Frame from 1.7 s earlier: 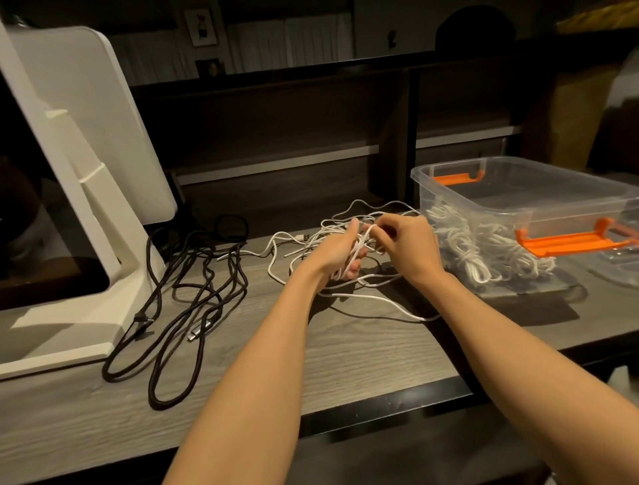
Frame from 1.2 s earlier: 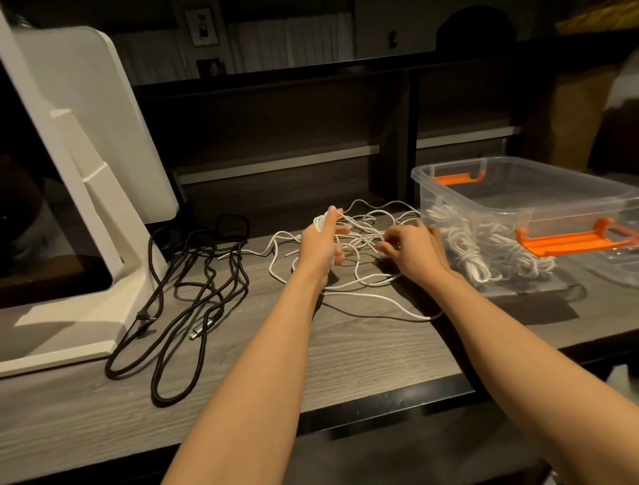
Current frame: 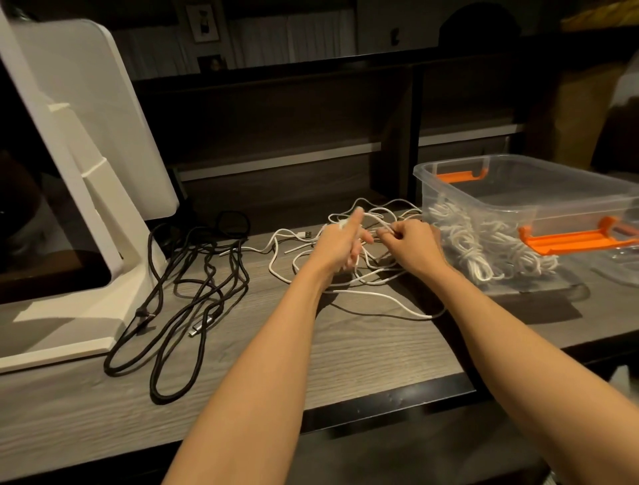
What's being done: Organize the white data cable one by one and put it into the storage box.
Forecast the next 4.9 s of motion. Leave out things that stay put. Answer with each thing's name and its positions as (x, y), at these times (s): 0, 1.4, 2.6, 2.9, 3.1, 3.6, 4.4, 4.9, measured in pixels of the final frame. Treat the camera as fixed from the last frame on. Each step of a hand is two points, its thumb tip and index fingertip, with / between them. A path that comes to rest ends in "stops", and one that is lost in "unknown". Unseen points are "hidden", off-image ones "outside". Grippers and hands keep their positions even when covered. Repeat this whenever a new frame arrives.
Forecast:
white data cable: (357, 240) (359, 241) (358, 251) (353, 249) (351, 239) (357, 236) (337, 238) (344, 240)
left hand: (360, 207)/(373, 240) (361, 212)/(370, 247) (369, 217)/(376, 249) (376, 217)/(377, 248) (375, 217)/(366, 238) (374, 211)/(377, 242) (332, 202)/(356, 211) (338, 205)/(362, 222)
right hand: (378, 225)/(388, 247) (373, 232)/(374, 231) (372, 222)/(363, 216) (375, 221)/(369, 217) (386, 226)/(388, 228) (385, 209)/(379, 203) (386, 226)/(382, 203) (363, 223)/(361, 227)

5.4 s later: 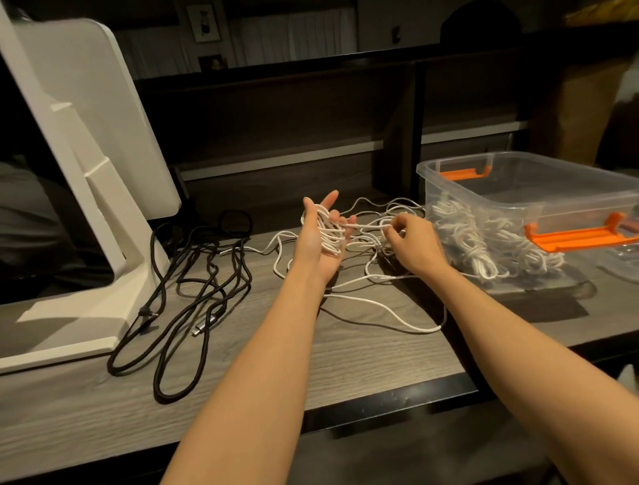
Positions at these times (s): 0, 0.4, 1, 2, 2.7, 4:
white data cable: (332, 232) (345, 239) (347, 236) (348, 238) (366, 249) (361, 242)
left hand: (310, 200)/(341, 198) (333, 198)/(350, 236) (342, 203)/(368, 222) (327, 215)/(352, 234) (349, 213)/(361, 228) (352, 214)/(368, 222)
right hand: (385, 224)/(385, 231) (374, 215)/(384, 226) (360, 230)/(353, 242) (354, 254)/(370, 270) (357, 230)/(372, 232) (361, 229)/(362, 235)

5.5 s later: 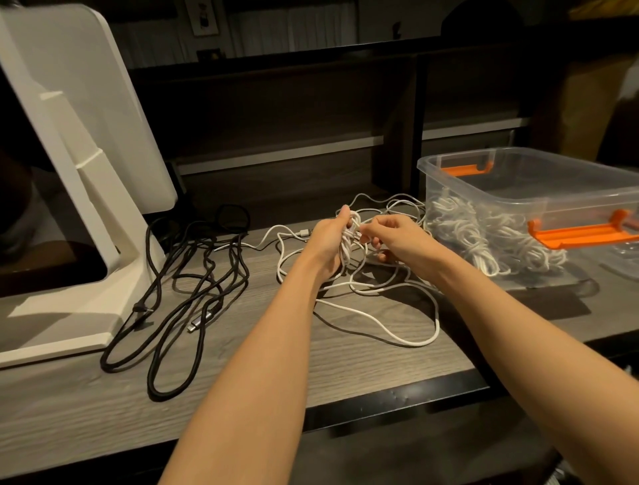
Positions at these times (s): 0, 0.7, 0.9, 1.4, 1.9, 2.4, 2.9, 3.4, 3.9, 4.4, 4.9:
white data cable: (351, 238) (365, 239) (367, 236) (370, 231) (370, 236) (379, 248) (368, 230) (383, 195) (475, 151) (492, 226) hidden
left hand: (345, 209)/(362, 228) (363, 216)/(369, 221) (367, 215)/(371, 219) (387, 230)/(375, 218) (379, 222)/(381, 216) (392, 241)/(388, 232) (365, 220)/(367, 221) (379, 178)/(380, 184) (460, 176)/(443, 146) (470, 164)/(486, 162) (431, 170)/(441, 177)
right hand: (357, 225)/(365, 241) (366, 217)/(370, 235) (370, 218)/(369, 235) (395, 221)/(384, 225) (377, 215)/(376, 218) (399, 208)/(400, 212) (373, 216)/(388, 207) (391, 184)/(389, 187) (505, 147)/(502, 162) (553, 169)/(548, 166) (471, 145)/(462, 151)

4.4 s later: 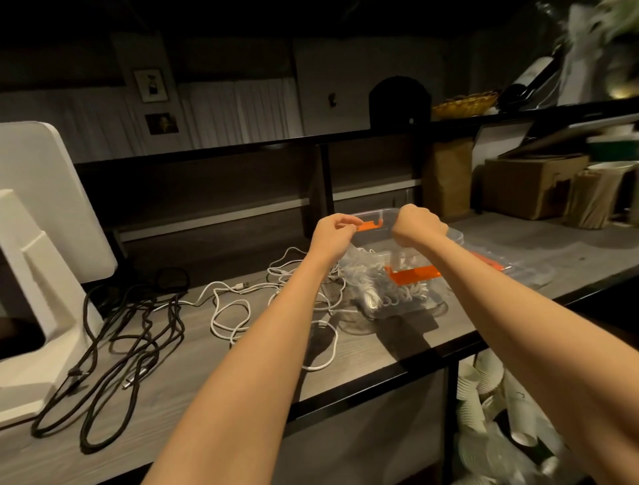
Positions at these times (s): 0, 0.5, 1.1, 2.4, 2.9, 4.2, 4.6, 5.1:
white data cable: (324, 280) (324, 280) (312, 287) (288, 277) (283, 276) (284, 281) (285, 276) (292, 279)
left hand: (349, 226)/(361, 224) (322, 233)/(330, 238) (306, 281)/(314, 287) (265, 256)/(287, 266) (256, 262)/(267, 277) (252, 263)/(264, 273) (269, 257)/(279, 287) (280, 266)/(282, 285)
right hand: (406, 227)/(406, 224) (344, 215)/(343, 218) (324, 276)/(323, 283) (290, 275)/(289, 274) (300, 272)/(297, 264) (306, 282)/(301, 280) (288, 274)/(290, 269) (310, 277)/(305, 265)

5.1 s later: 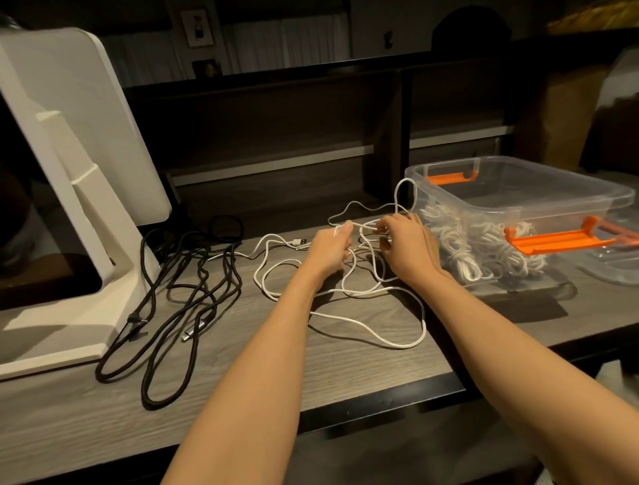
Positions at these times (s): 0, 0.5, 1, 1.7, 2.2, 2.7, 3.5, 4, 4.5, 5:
white data cable: (363, 238) (340, 232) (355, 236) (339, 230) (356, 236) (342, 236) (342, 236) (354, 239) (331, 244) (359, 252)
left hand: (349, 221)/(353, 244) (320, 205)/(345, 205) (340, 215)/(350, 245) (351, 225)/(339, 242) (366, 229)/(360, 262) (327, 204)/(353, 207) (331, 210)/(341, 227) (369, 221)/(364, 246) (314, 210)/(333, 224) (353, 211)/(364, 258)
right hand: (382, 237)/(376, 222) (384, 232)/(377, 214) (362, 235)/(376, 225) (384, 235)/(376, 212) (379, 222)/(379, 212) (386, 239)/(380, 233) (356, 232)/(374, 240) (373, 227)/(371, 233) (382, 238)/(383, 235) (370, 221)/(368, 241)

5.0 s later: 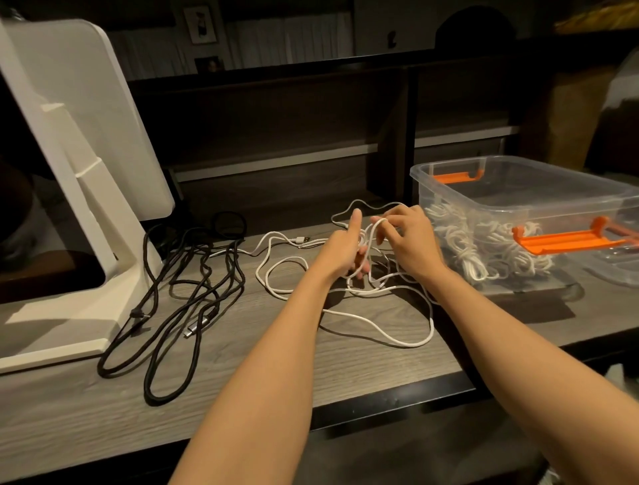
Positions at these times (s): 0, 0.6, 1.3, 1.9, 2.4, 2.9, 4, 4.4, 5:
white data cable: (363, 250) (334, 233) (338, 241) (345, 243) (352, 246) (341, 231) (336, 233) (334, 234) (331, 231)
left hand: (358, 209)/(369, 257) (322, 207)/(342, 216) (335, 211)/(342, 240) (348, 217)/(351, 248) (363, 230)/(344, 257) (342, 211)/(348, 233) (341, 210)/(356, 232) (320, 203)/(346, 199) (334, 196)/(340, 231)
right hand: (375, 219)/(373, 239) (374, 237)/(382, 241) (406, 213)/(388, 216) (381, 220)/(372, 235) (380, 220)/(382, 225) (362, 233)/(357, 237) (380, 235)/(380, 238) (373, 243)/(366, 225) (356, 243)/(374, 257)

